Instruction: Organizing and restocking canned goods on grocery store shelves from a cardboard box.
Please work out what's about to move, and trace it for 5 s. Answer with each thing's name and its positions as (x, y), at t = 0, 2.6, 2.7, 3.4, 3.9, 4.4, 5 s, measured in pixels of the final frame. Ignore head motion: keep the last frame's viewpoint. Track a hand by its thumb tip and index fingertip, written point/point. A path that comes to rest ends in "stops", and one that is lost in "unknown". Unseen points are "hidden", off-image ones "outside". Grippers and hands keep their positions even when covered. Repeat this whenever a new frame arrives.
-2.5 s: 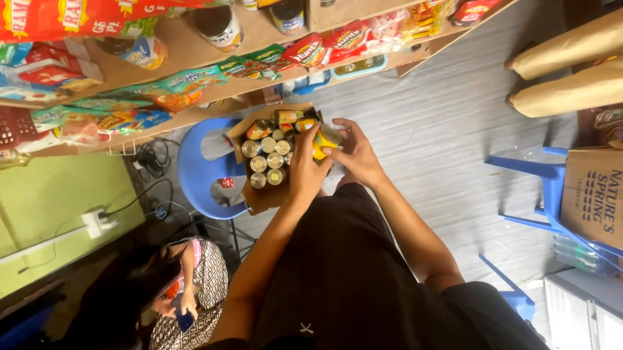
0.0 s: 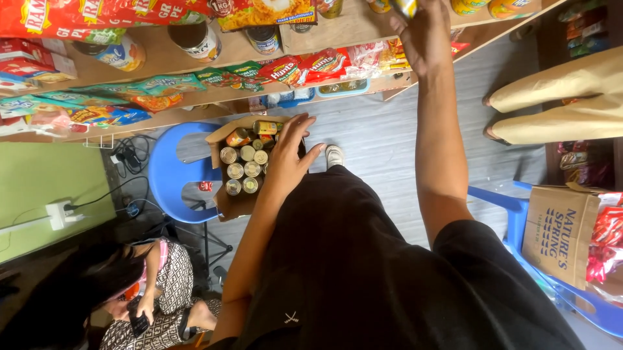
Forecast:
yellow-label can: (405, 8) (365, 8) hidden hidden hidden hidden hidden
left hand: (324, 146)/(313, 118) (309, 149)/(297, 123) (296, 149)/(285, 128) (221, 192)/(215, 178) (247, 191)/(238, 184) (249, 183)/(233, 172) (238, 192)/(218, 180)

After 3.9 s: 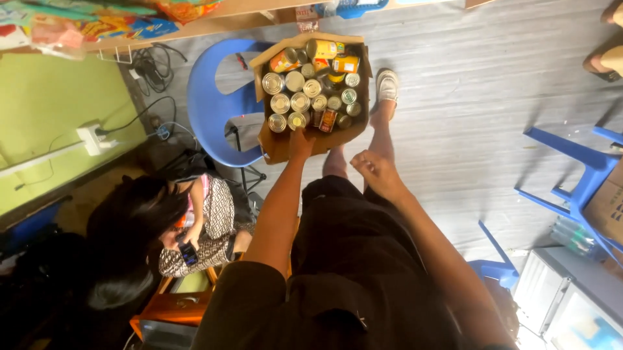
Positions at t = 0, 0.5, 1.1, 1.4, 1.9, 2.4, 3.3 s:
white, blue and orange Angel milk can: (297, 122) (303, 121) (299, 128) (316, 130) (343, 160) (327, 170) (323, 135)
left hand: (314, 138)/(303, 128) (313, 127)/(294, 113) (307, 139)/(284, 124) (313, 152)/(294, 134) (346, 232)/(357, 187) (259, 210)/(288, 156) (313, 211)/(284, 152)
right hand: (355, 161)/(352, 162) (361, 161)/(360, 157) (367, 176)/(367, 172) (367, 165)/(369, 151) (361, 177)/(339, 167) (327, 221)/(326, 191) (340, 207)/(336, 165)

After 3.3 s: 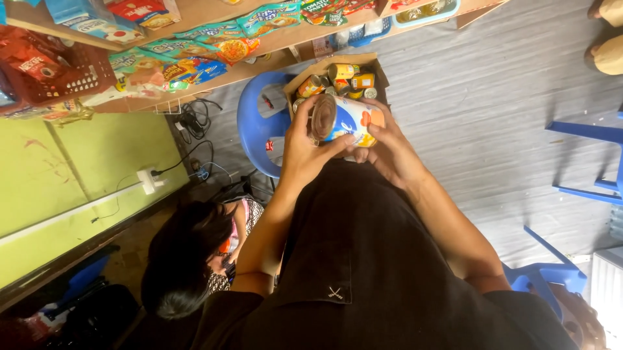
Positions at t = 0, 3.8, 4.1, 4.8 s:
white, blue and orange Angel milk can: (347, 121) (232, 1) hidden hidden
left hand: (351, 138)/(321, 96) outside unknown
right hand: (374, 120)/(364, 101) (356, 139)/(349, 128) (361, 141)/(354, 131) (365, 140)/(361, 150)

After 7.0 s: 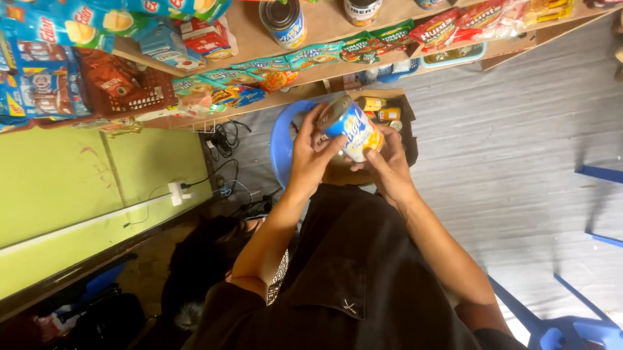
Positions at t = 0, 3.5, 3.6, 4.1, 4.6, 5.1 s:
right hand: (367, 150)/(370, 127) (379, 164)/(377, 152) (386, 162)/(381, 154) (383, 165)/(379, 173) (386, 169)/(386, 167) (390, 181)/(390, 179)

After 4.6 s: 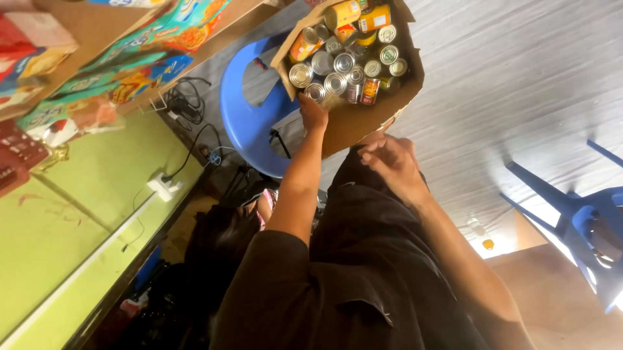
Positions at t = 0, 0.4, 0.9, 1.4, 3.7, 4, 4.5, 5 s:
blue Angel can with yellow band: (314, 93) (312, 95) (351, 156) (334, 173) hidden hidden hidden hidden
left hand: (329, 106)/(299, 92) (325, 101)/(303, 95) (325, 155)/(323, 143) (341, 195)/(293, 148) (81, 79)/outside (280, 138)/(244, 110) (330, 112)/(320, 91) (327, 85)/(307, 61)
right hand: (367, 157)/(368, 153) (379, 165)/(378, 160) (374, 163)/(374, 134) (362, 177)/(352, 150) (347, 183)/(339, 166) (358, 160)/(358, 140) (364, 138)/(367, 123) (377, 124)/(380, 109)

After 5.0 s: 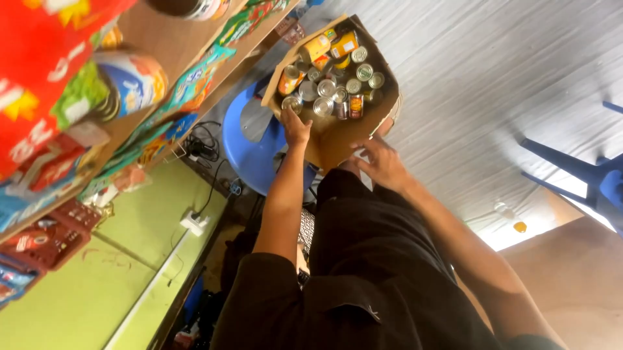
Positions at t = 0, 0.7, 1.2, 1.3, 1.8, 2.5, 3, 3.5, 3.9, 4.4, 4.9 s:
blue Angel can with yellow band: (291, 105) (304, 111) (342, 148) (354, 156) (371, 197) (349, 199) (329, 183) (317, 189) (245, 197) (97, 144) (84, 118)
left hand: (312, 119)/(289, 103) (315, 121)/(291, 110) (323, 156)/(313, 148) (331, 163)/(325, 158) (359, 241)/(357, 202) (269, 228)/(296, 197) (325, 230)/(290, 189) (308, 233)/(278, 191) (260, 243)/(179, 229) (123, 181)/(21, 183) (105, 154)/(25, 150)
right hand: (353, 159)/(354, 144) (371, 163)/(371, 152) (365, 183)/(367, 129) (366, 187)/(364, 144) (387, 185)/(359, 198) (382, 203)/(361, 189) (370, 202)/(337, 185) (345, 227)/(331, 188) (322, 228)/(314, 187) (325, 235)/(312, 206) (318, 244)/(308, 212)

